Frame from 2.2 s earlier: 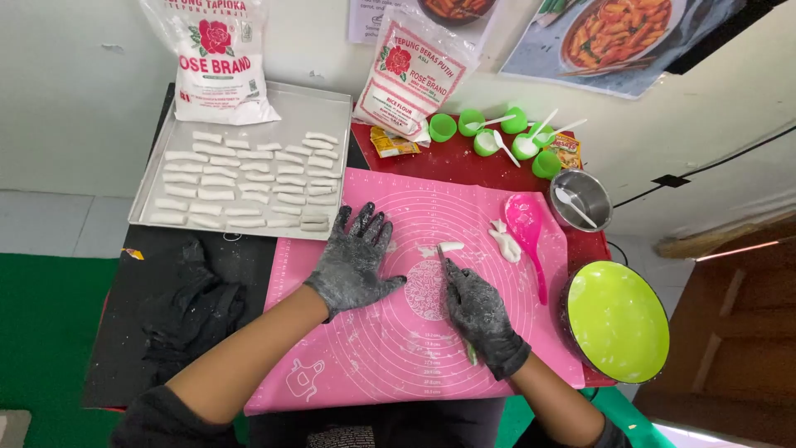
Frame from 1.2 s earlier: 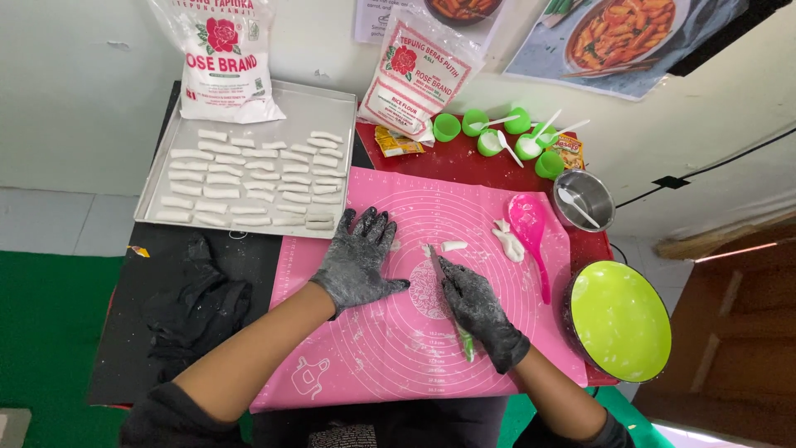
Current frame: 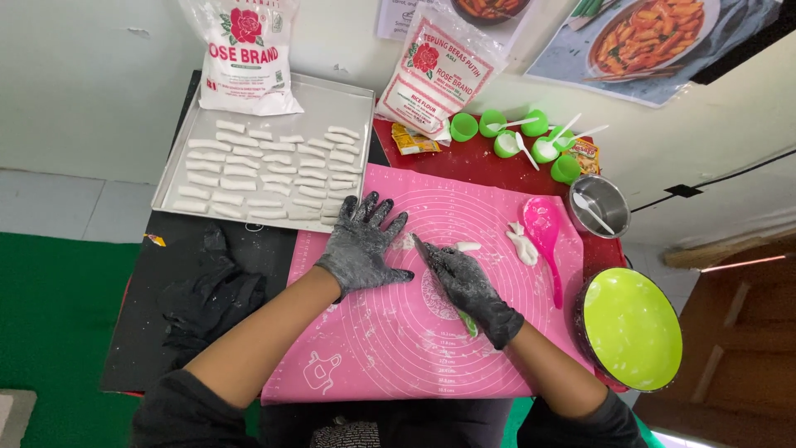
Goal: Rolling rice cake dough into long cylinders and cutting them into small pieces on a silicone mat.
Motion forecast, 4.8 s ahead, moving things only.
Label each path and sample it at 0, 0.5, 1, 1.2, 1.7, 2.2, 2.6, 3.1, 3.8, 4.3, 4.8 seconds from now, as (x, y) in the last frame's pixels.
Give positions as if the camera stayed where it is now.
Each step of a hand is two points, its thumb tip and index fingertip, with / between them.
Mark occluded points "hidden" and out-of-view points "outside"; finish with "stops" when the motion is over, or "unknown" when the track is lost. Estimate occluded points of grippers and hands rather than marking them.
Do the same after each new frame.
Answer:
knife with green patterned handle: (444, 285) (447, 287) (455, 238) (454, 234) (457, 239) (454, 251) stops
tiny white dough scrap: (407, 243) (407, 243) (413, 209) (409, 206) (406, 219) (400, 239) (399, 243) (408, 234) (405, 241) (409, 246) (418, 223)
left hand: (414, 281)/(404, 217) (412, 281)/(412, 220) (407, 268)/(396, 204) (403, 271)/(396, 205) (409, 270)/(391, 202) (408, 273)/(390, 199) (409, 273)/(389, 200) (410, 274)/(391, 199) (409, 274)/(390, 201) (410, 277)/(394, 204) (432, 249)/(417, 221)
right hand: (429, 262)/(420, 244) (426, 270)/(419, 254) (444, 229)/(440, 222) (442, 225)/(437, 216) (442, 231)/(433, 223) (442, 243)/(416, 230) (439, 249)/(427, 243) (443, 243)/(426, 234) (445, 246)/(423, 238) (446, 250)/(426, 241) (452, 249)/(447, 235)

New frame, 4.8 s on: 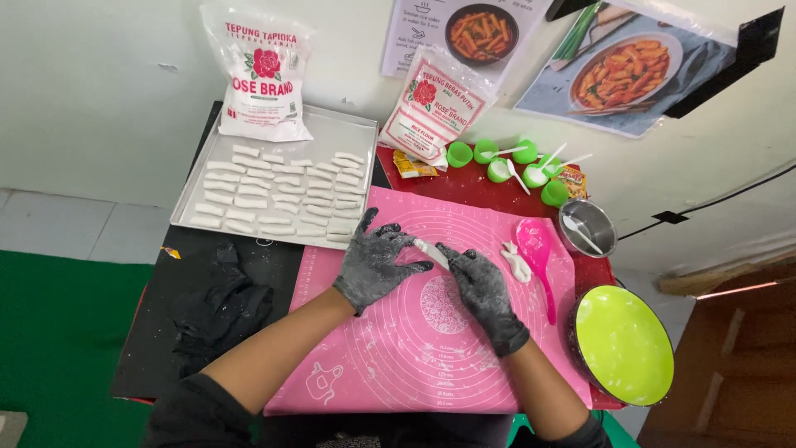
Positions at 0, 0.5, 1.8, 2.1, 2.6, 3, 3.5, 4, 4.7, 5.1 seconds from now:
knife with green patterned handle: (455, 271) (457, 281) (432, 316) (429, 313) (436, 312) stops
tiny white dough scrap: (418, 243) (414, 250) hidden hidden (431, 265) (436, 266) hidden hidden hidden hidden
left hand: (432, 266)/(417, 240) (423, 260)/(416, 247) (422, 275)/(408, 261) (420, 265)/(402, 260) (431, 262)/(428, 260) (436, 273)/(428, 275) (430, 271)/(426, 283) (419, 256)/(427, 241) (422, 265)/(432, 242) (423, 266)/(433, 241)
right hand: (450, 267)/(446, 254) (448, 278)/(435, 261) (425, 325)/(406, 313) (424, 316)/(407, 309) (442, 280)/(443, 262) (433, 282)/(438, 264) (451, 270)/(451, 265) (407, 323)/(395, 310) (526, 236)/(516, 232) (515, 249)/(511, 237)

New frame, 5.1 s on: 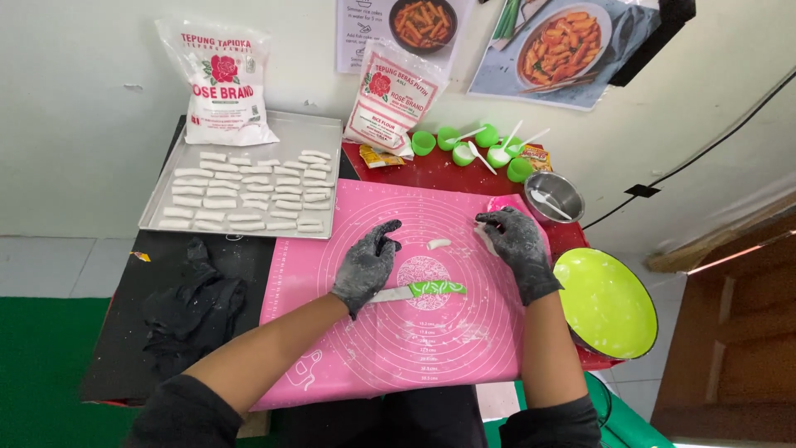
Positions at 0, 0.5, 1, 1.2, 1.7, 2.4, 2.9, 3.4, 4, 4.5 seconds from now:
knife with green patterned handle: (409, 291) (409, 291) (409, 291) (409, 291) (428, 302) (480, 294) (475, 296) (473, 296) (479, 298) (471, 303)
left hand: (391, 247)/(400, 224) (392, 249)/(403, 227) (392, 250)/(403, 230) (393, 250)/(404, 231) (402, 264)/(412, 244) (442, 290)/(434, 236) (441, 289)/(436, 240) (439, 289)/(436, 242) (437, 287)/(436, 241) (442, 282)/(446, 239)
right hand: (485, 228)/(479, 217) (441, 245)/(425, 234) (443, 250)/(427, 237) (442, 247)/(429, 233) (432, 308)/(428, 295) (479, 302)/(483, 280) (477, 308)/(480, 282) (472, 310)/(478, 285) (477, 315)/(482, 290) (473, 316)/(479, 293)

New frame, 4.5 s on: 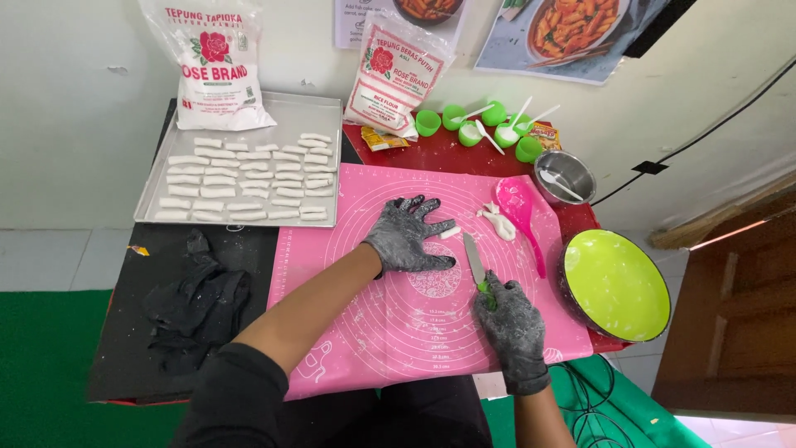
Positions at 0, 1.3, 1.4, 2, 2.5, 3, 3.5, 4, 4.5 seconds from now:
knife with green patterned handle: (481, 285) (463, 286) (460, 288) (452, 290) (447, 288) (455, 284) (434, 274) (387, 265) (359, 254)
short white dough cylinder: (450, 233) (450, 233) (450, 233) (450, 233) (445, 236) (452, 227) (426, 219) (357, 208) (317, 211)
left hand: (453, 266)/(455, 221) (447, 266)/(453, 222) (444, 267)/(452, 223) (440, 268)/(449, 227) (443, 258)/(450, 226) (363, 143)/(414, 144) (187, 88)/(250, 49) (216, 131)/(266, 136) (284, 157)/(327, 198)
right hand: (484, 298)/(489, 275) (460, 296)/(472, 276) (458, 297)/(470, 277) (448, 299)/(461, 279) (445, 299)/(460, 277) (454, 297)/(467, 273) (442, 290)/(448, 264) (410, 279)/(407, 245) (390, 271)/(382, 236)

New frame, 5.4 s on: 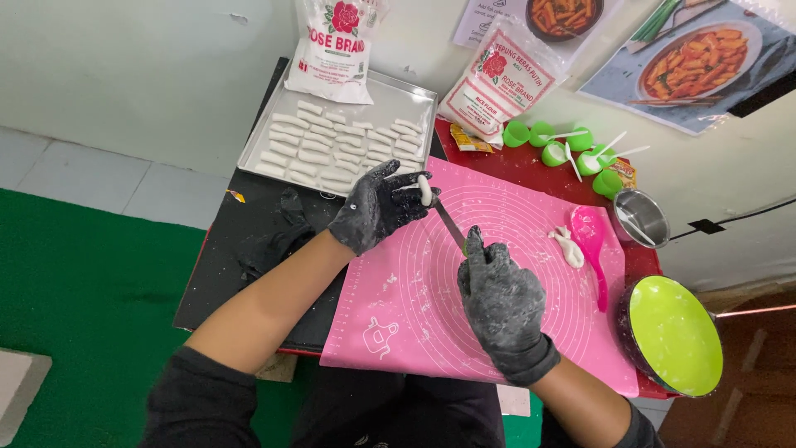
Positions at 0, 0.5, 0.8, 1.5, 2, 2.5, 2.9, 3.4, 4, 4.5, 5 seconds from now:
knife with green patterned handle: (465, 249) (475, 259) (480, 264) (475, 274) stops
short white dough cylinder: (425, 190) (416, 192) (411, 185) (417, 185) (401, 184) (408, 183) (415, 184) (436, 131) (378, 111) (380, 120) (399, 126)
left hand: (399, 159)/(428, 173) (399, 167)/(428, 177) (388, 160)/(421, 168) (377, 161)/(423, 163) (366, 151)/(426, 155) (371, 155)/(413, 147) (393, 166)/(419, 158) (358, 132)/(372, 129) (308, 126)/(308, 107) (304, 128)/(301, 109) (308, 128)/(304, 113)
right hand: (474, 261)/(471, 229) (472, 258)/(466, 234) (482, 278)/(482, 251) (430, 226)/(436, 185) (404, 224)/(402, 185) (402, 197)/(409, 178) (402, 184)/(408, 175) (434, 136)/(436, 124) (377, 108)/(377, 99) (384, 119)/(379, 114) (388, 113)/(379, 109)

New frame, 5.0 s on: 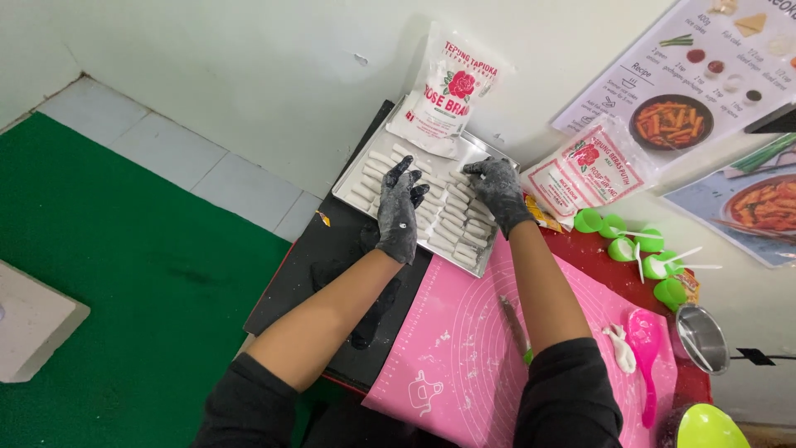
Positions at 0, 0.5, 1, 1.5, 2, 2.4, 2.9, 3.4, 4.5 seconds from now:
lump of leftover white dough: (621, 350) (621, 350) (621, 350) (621, 350) (621, 350) (621, 350) (621, 350) (614, 331) (620, 353)
pink silicone mat: (541, 357) (541, 357) (541, 357) (527, 358) (542, 363) (545, 359) (551, 358) (558, 361) (558, 361)
left hand: (407, 175)/(406, 160) (439, 187)/(444, 168) (490, 250)/(509, 219) (501, 272)/(505, 256) (519, 235)/(527, 222) (519, 230)/(520, 218) (527, 233)/(536, 210) (517, 278)/(533, 251) (537, 368)/(554, 334)
right hand: (472, 172)/(464, 166) (546, 221)/(543, 214) (623, 334)/(624, 310) (610, 299)/(616, 295) (612, 296)/(621, 296) (613, 291)/(623, 289) (636, 303)/(634, 314) (607, 316)/(624, 317) (623, 353)/(615, 334)

